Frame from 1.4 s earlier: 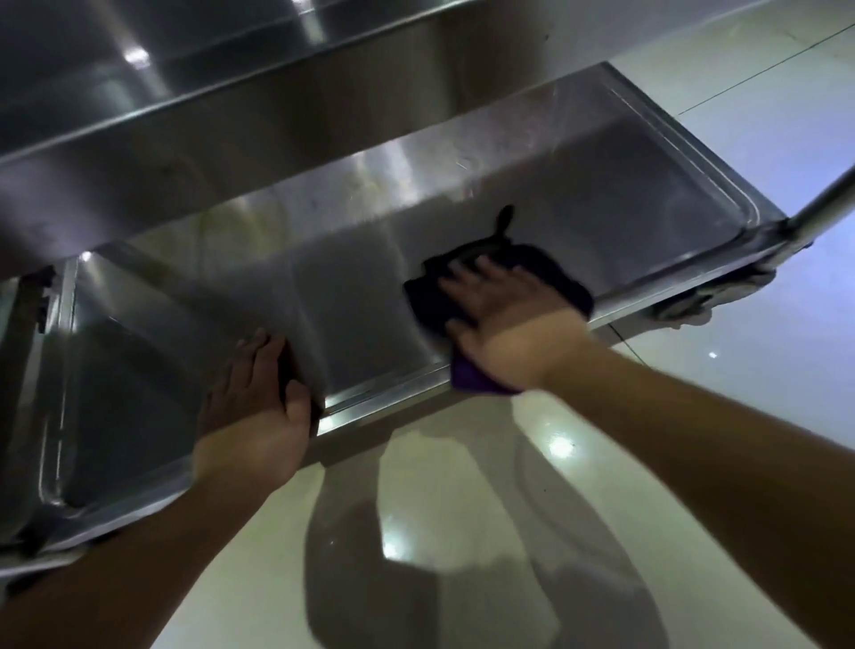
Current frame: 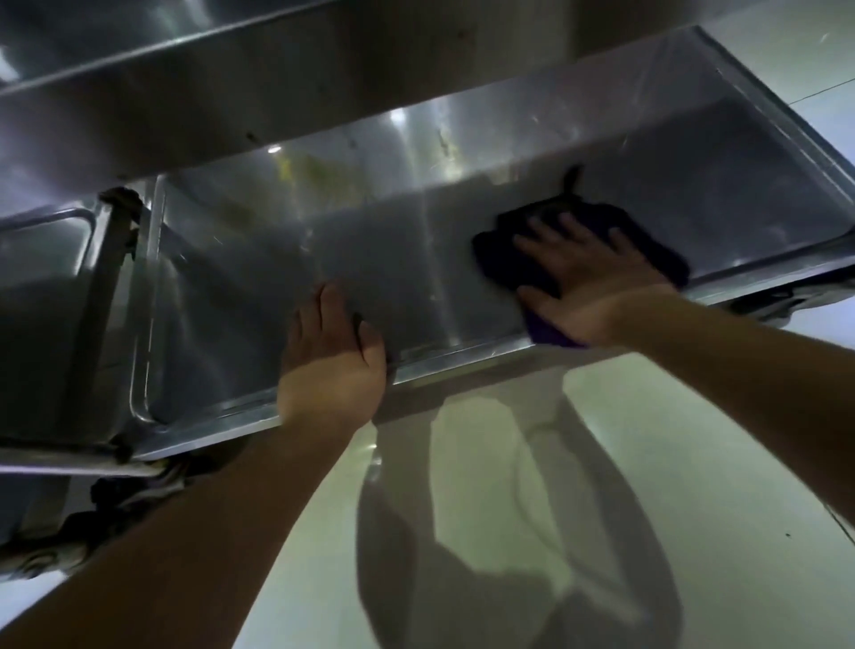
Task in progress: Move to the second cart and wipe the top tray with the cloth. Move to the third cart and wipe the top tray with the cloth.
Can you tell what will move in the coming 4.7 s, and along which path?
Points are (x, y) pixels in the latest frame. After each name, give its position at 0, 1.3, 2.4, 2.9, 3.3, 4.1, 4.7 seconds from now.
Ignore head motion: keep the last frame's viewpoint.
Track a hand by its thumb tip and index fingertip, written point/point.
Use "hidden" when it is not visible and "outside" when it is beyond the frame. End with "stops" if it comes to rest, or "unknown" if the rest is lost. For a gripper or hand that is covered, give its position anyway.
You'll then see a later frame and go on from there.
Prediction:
dark purple cloth: (577, 257) (538, 503) hidden hidden hidden hidden hidden
left hand: (360, 325)/(338, 296) (361, 477)/(363, 448) unknown
right hand: (524, 282)/(520, 228) (506, 453)/(535, 469) unknown

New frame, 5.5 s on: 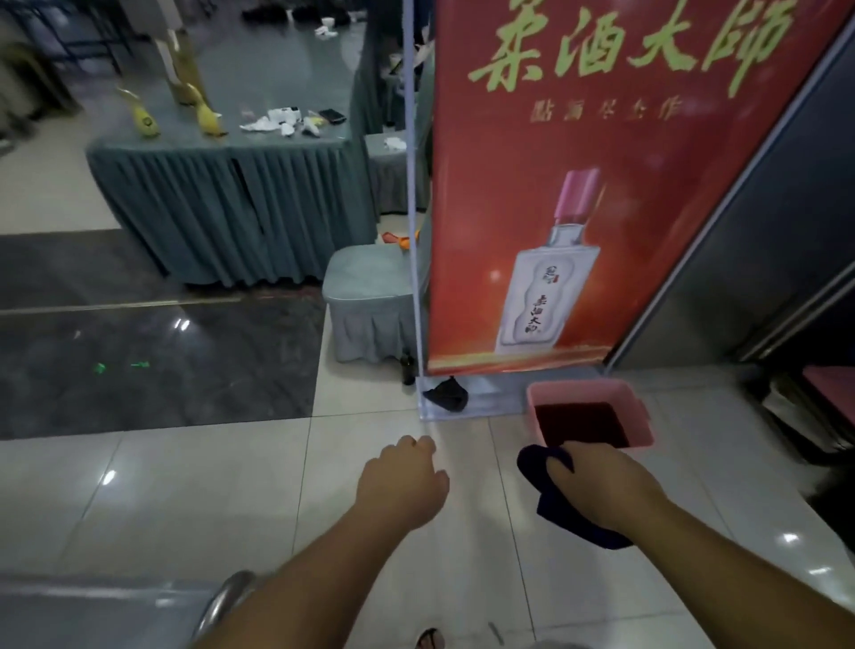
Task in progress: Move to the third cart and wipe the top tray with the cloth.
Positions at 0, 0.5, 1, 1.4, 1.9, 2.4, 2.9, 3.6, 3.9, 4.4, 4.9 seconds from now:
dark purple cloth: (561, 498) (440, 318) (297, 316) (196, 316) (86, 321) (29, 375) (65, 420) (186, 441) (235, 477) (256, 558) (277, 605)
left hand: (442, 468)/(432, 446) (365, 337)/(352, 335) (241, 365)/(222, 377) (129, 369)/(114, 384) (40, 391)/(34, 413) (50, 433)/(48, 463) (116, 455)/(123, 477) (246, 442)/(258, 458) (278, 481)/(289, 496) (298, 550)/(301, 563) (320, 586)/(336, 603)
right hand: (551, 458)/(567, 484) (431, 296)/(443, 307) (273, 308)/(292, 307) (165, 310)/(191, 307) (49, 326)/(76, 316) outside/(12, 376) (39, 445)/(47, 433) (177, 462)/(182, 446) (229, 500)/(237, 486) (252, 580)/(253, 566) (267, 622)/(267, 613)

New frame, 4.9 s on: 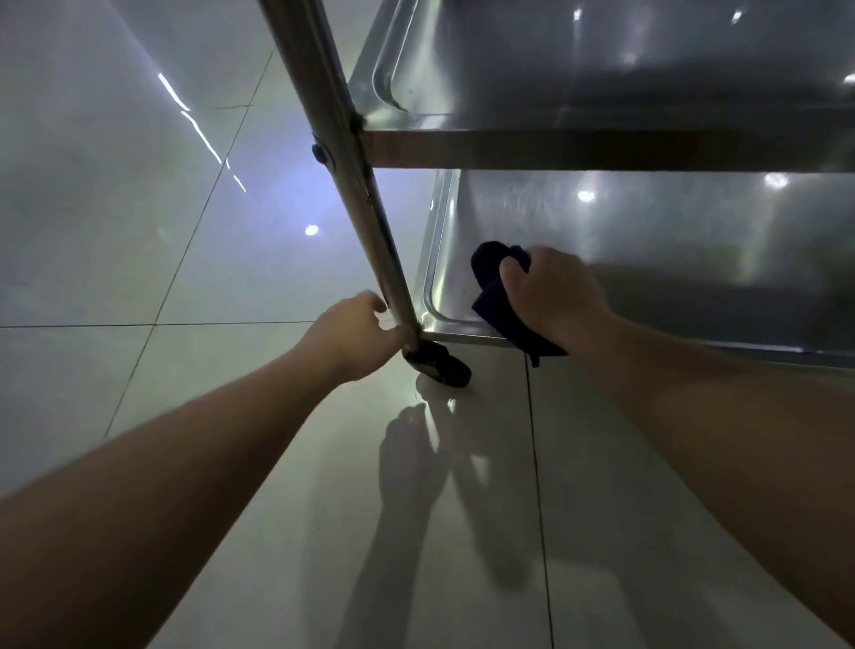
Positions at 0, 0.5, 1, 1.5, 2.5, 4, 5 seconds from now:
dark purple cloth: (505, 300) (479, 291) (535, 237) (585, 234) (722, 295) (638, 312) (818, 265)
left hand: (412, 326)/(384, 308) (415, 265)/(412, 284) (407, 266)/(400, 287) (407, 270)/(398, 290) (404, 271)/(412, 292) (577, 291)/(565, 283) (599, 309)/(566, 263)
right hand: (512, 257)/(522, 286) (423, 306)/(416, 278) (495, 233)/(501, 207) (542, 221)/(558, 198) (661, 283)/(683, 256) (592, 318)/(584, 280) (768, 244)/(777, 218)

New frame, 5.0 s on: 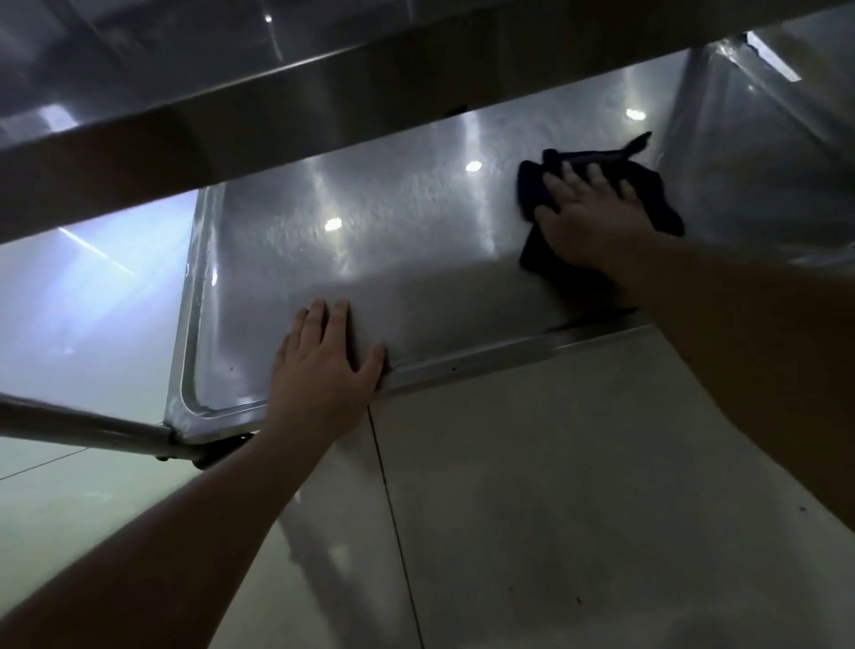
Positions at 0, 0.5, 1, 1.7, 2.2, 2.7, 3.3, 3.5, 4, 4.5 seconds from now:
dark purple cloth: (597, 214) (489, 216) (432, 274) (616, 252) (615, 250) (645, 241) (683, 198) (557, 222) (829, 168) (683, 274)
left hand: (378, 338)/(337, 294) (368, 338)/(331, 303) (361, 339)/(330, 306) (362, 335)/(330, 302) (467, 300)/(454, 266) (520, 290)/(497, 258) (526, 296)/(499, 255) (530, 293)/(502, 249) (529, 296)/(500, 259) (525, 297)/(497, 260)
right hand: (540, 207)/(548, 175) (444, 217)/(439, 182) (388, 294)/(371, 258) (566, 262)/(556, 218) (568, 260)/(556, 218) (601, 248)/(585, 208) (630, 190)/(631, 154) (522, 239)/(498, 211) (772, 158)/(788, 128) (646, 281)/(656, 276)

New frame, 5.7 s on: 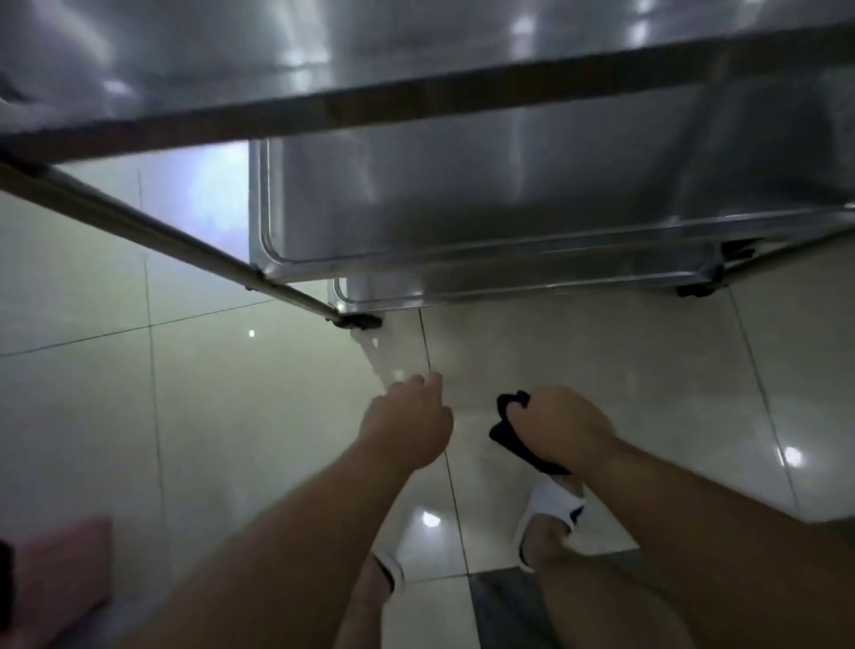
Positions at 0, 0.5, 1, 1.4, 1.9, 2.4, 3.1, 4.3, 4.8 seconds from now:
dark purple cloth: (518, 432) (771, 620) hidden hidden hidden hidden hidden outside outside
left hand: (444, 404)/(433, 383) (527, 560)/(488, 479) unknown
right hand: (523, 406)/(529, 418) (785, 549)/(799, 570) unknown

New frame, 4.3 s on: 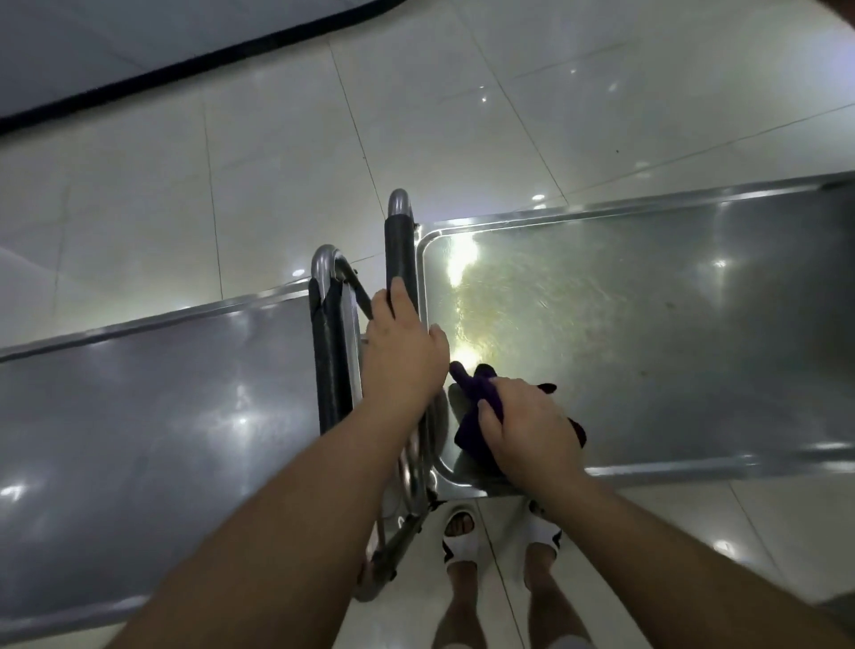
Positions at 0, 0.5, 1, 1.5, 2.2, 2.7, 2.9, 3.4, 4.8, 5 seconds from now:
dark purple cloth: (494, 418) (482, 421) (646, 404) (558, 390) (726, 312) (480, 347) (492, 325) (727, 259) (728, 363) (755, 420)
left hand: (431, 322)/(391, 275) (420, 314)/(391, 272) (420, 314)/(396, 272) (422, 315)/(399, 274) (444, 321)/(422, 272) (451, 321)/(424, 274) (448, 318)/(421, 275) (455, 323)/(422, 276) (447, 326)/(412, 280) (451, 331)/(415, 282)
right hand: (483, 400)/(485, 394) (437, 447)/(438, 405) (610, 409)/(618, 374) (519, 395)/(530, 358) (689, 305)/(699, 280) (453, 368)/(446, 334) (467, 341)/(459, 310) (690, 247)/(716, 229) (695, 373)/(692, 342) (721, 436)/(714, 399)

